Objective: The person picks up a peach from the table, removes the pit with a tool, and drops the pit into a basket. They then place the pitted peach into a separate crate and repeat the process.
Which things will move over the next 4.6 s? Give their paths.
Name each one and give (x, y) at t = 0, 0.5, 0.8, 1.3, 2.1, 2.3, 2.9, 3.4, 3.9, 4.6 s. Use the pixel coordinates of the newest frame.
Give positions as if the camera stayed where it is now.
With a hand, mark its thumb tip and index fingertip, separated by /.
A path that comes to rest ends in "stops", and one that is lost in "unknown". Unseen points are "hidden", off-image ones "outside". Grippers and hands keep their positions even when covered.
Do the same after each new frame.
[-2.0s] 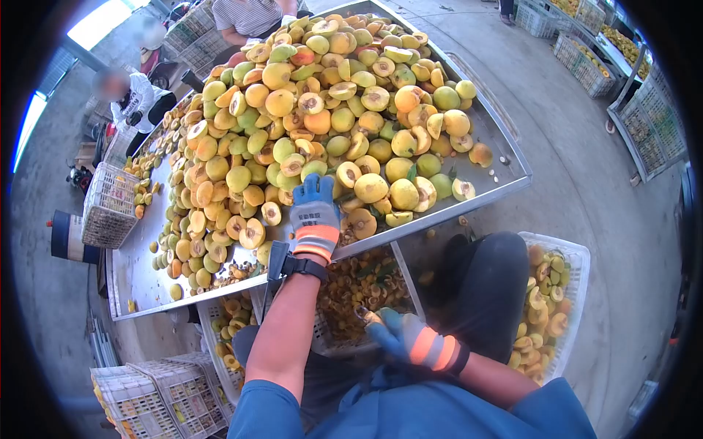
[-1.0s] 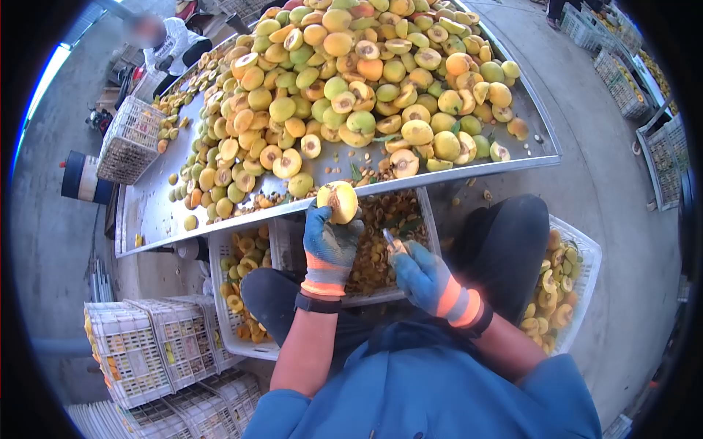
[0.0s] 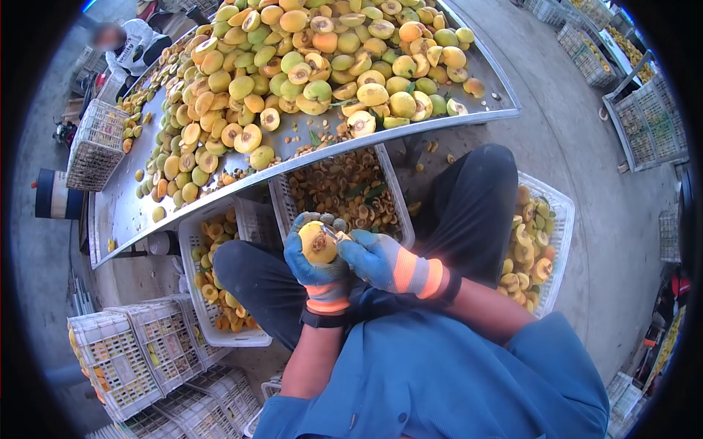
metal pitting tool: (337, 236) (340, 238) (337, 231) (337, 234) (351, 254) (356, 249) (337, 234) (363, 202) (343, 177) (339, 216)
yellow peach half: (317, 243) (311, 235) (317, 234) (322, 231) (337, 234) (345, 228) hidden hidden hidden hidden
yellow peach half: (312, 105) (312, 105) (312, 105) (312, 105) (312, 105) (312, 105) (312, 105) (314, 98) (320, 175) (327, 213)
left hand: (342, 233)/(316, 216) (329, 228)/(307, 211) (313, 229)/(313, 211) (300, 224)/(315, 208) (314, 222)/(328, 213) (318, 211)/(341, 207) (204, 209)/(191, 203) (318, 101)/(308, 98) (298, 173)/(316, 155) (338, 207)/(320, 191)
right hand: (349, 260)/(337, 246) (345, 257)/(342, 251) (347, 255)/(340, 247) (348, 258)/(339, 249) (346, 243)/(353, 269) (354, 240)/(364, 262) (344, 245)/(350, 246) (371, 219)/(364, 211) (348, 189)/(347, 193) (343, 228)/(340, 232)

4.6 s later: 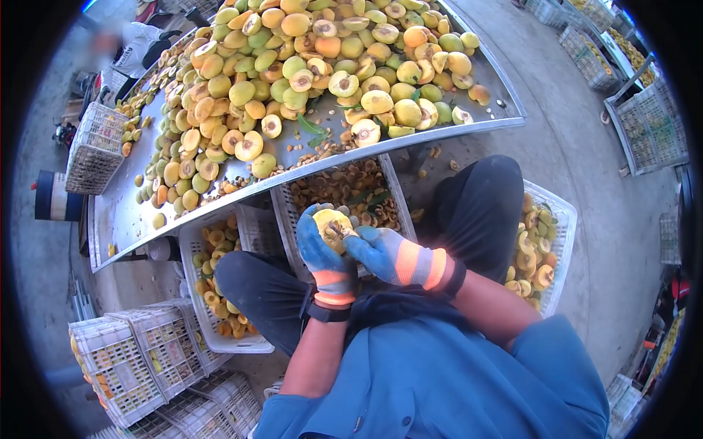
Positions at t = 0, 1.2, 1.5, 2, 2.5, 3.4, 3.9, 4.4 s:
metal pitting tool: (345, 232) (341, 243) (342, 243) (346, 247) (349, 252) (359, 264) (365, 269) (364, 270)
yellow peach half: (333, 229) (336, 237) (336, 238) (341, 240) (345, 241) (348, 243) (355, 245) (357, 243)
left hand: (344, 223)/(325, 207) (341, 234)/(326, 220) (330, 229)/(328, 222) (335, 233)/(330, 224) (329, 234)/(335, 229) (338, 235)/(341, 224) (342, 240)/(350, 224) (336, 235)/(350, 220)
right hand: (349, 245)/(345, 247) (343, 250)/(339, 265) (342, 260)/(342, 267) (346, 251)/(348, 270) (349, 258)/(356, 273) (355, 258)/(365, 276) (361, 261)/(368, 283) (363, 261)/(369, 285)

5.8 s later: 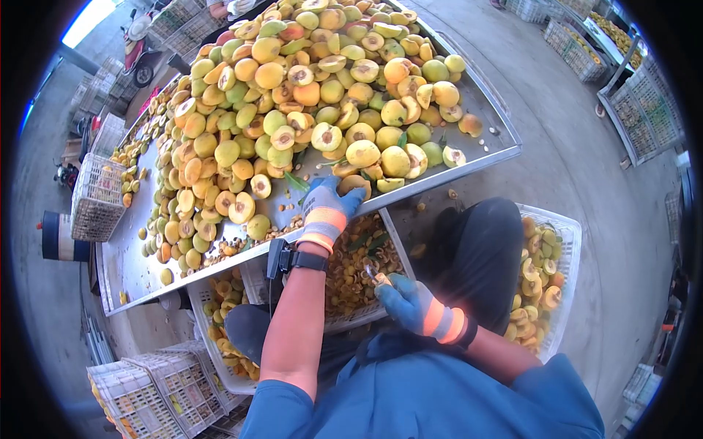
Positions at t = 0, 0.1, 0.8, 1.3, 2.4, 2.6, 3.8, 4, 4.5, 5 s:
metal pitting tool: (377, 277) (379, 274) (326, 293) (325, 309) (335, 329) (339, 333) (358, 295) (359, 289) (361, 296) (320, 306)
yellow peach half: (354, 187) (357, 186) (304, 299) (310, 319) (327, 324) (331, 323) hidden hidden hidden hidden
yellow peach half: (362, 154) (362, 154) (362, 154) (362, 154) (362, 154) (362, 154) (362, 154) (365, 151) (302, 198) (302, 292)
left hand: (357, 192)/(339, 181) (363, 189)/(342, 178) (284, 293)/(299, 273) (299, 311)/(309, 295) (316, 306)/(318, 302) (317, 304)/(329, 304) (361, 172)/(349, 145) (370, 163)/(368, 138) (275, 200)/(291, 182) (278, 306)/(287, 282)
right hand: (379, 293)/(377, 294) (381, 290)/(378, 290) (332, 312)/(338, 302) (337, 327)/(331, 314) (339, 333)/(353, 349) (338, 334)/(352, 350) (364, 308)/(373, 302) (367, 302)/(374, 297) (362, 305)/(366, 301) (324, 322)/(326, 320)

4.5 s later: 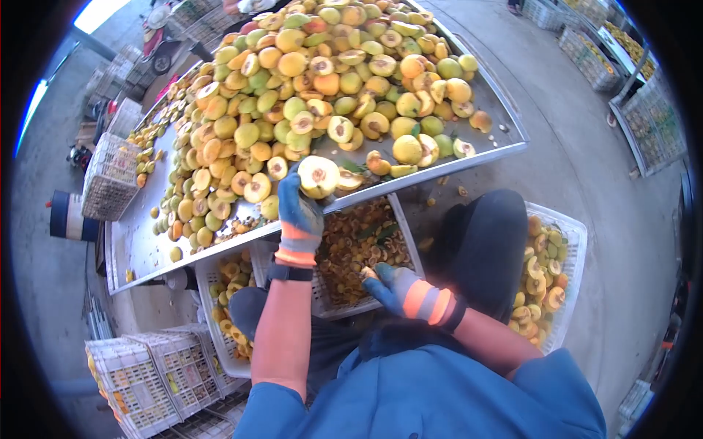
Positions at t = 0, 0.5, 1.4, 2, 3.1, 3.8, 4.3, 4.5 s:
metal pitting tool: (368, 273) (328, 277) (347, 287) (341, 290) (340, 302) (351, 319) (342, 305) (350, 299)
yellow peach half: (317, 177) (309, 269) (328, 286) (330, 288) (332, 294) (348, 293) (317, 301) (220, 330)
left hand: (293, 174)/(309, 159) (287, 276)/(297, 253) (307, 299)/(314, 269) (314, 294)/(321, 275) (309, 292)/(327, 280) (319, 292)/(340, 278) (316, 300)/(313, 285) (215, 320)/(204, 317)
right hand: (368, 281)/(373, 280) (331, 292)/(333, 292) (349, 304)/(350, 299) (348, 312)/(342, 304) (349, 319)/(344, 314) (346, 314)/(358, 330) (346, 311)/(351, 325) (353, 306)/(364, 308)

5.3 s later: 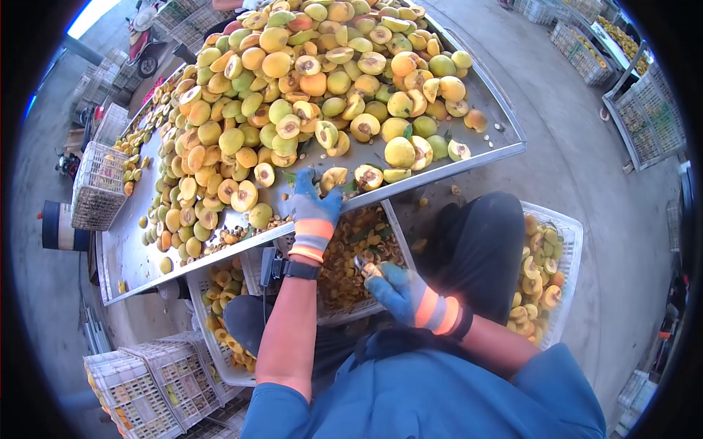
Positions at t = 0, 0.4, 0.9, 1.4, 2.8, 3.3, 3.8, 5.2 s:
metal pitting tool: (367, 268) (324, 279) (316, 306) (326, 301) (328, 309) (339, 301) (287, 258) (322, 314)
yellow peach half: (333, 179) (286, 272) (300, 306) (308, 305) (223, 324) hidden hidden hidden
yellow peach half: (244, 196) (244, 196) (244, 196) (244, 196) (244, 196) (244, 194) (254, 240) (312, 315)
left hand: (335, 189)/(317, 172) (272, 273)/(285, 246) (290, 302)/(296, 281) (297, 302)/(304, 287) (220, 311)/(217, 305) (248, 194)/(227, 195) (240, 241)/(243, 227) (307, 306)/(306, 295)
right hand: (372, 285)/(370, 284) (335, 302)/(337, 293) (324, 325)/(323, 311) (339, 321)/(330, 307) (332, 315)/(343, 328) (343, 309)/(355, 312) (290, 278)/(288, 265) (329, 327)/(330, 319)

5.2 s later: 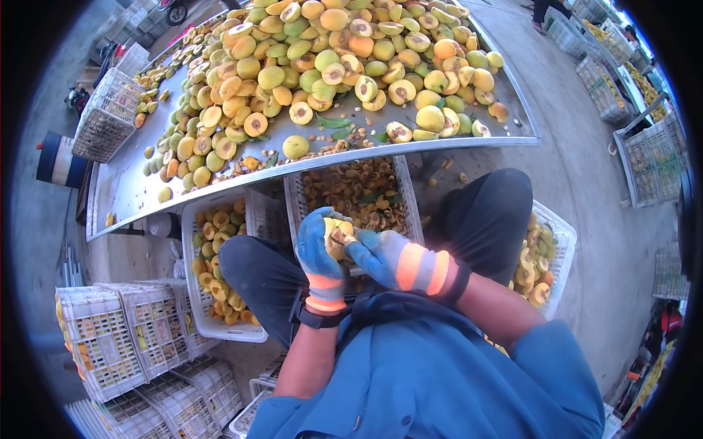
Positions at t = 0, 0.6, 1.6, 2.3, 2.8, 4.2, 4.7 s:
metal pitting tool: (345, 238) (344, 250) (358, 265) (359, 229) (361, 186) (336, 222) (336, 231)
yellow peach half: (301, 113) (301, 113) (301, 113) (301, 113) (288, 114) (326, 218) (331, 224)
left hand: (335, 225)/(335, 213) (316, 227)/(329, 218) (323, 225)/(342, 221) (285, 133)/(269, 124) (289, 113)/(288, 104) (323, 212)/(330, 204) (324, 213)/(333, 208)
right hand: (353, 251)/(350, 248) (351, 262)/(345, 268) (358, 257)/(368, 282) (371, 254)/(367, 247) (370, 203)/(366, 209) (352, 252)/(342, 230) (345, 248)/(342, 249)

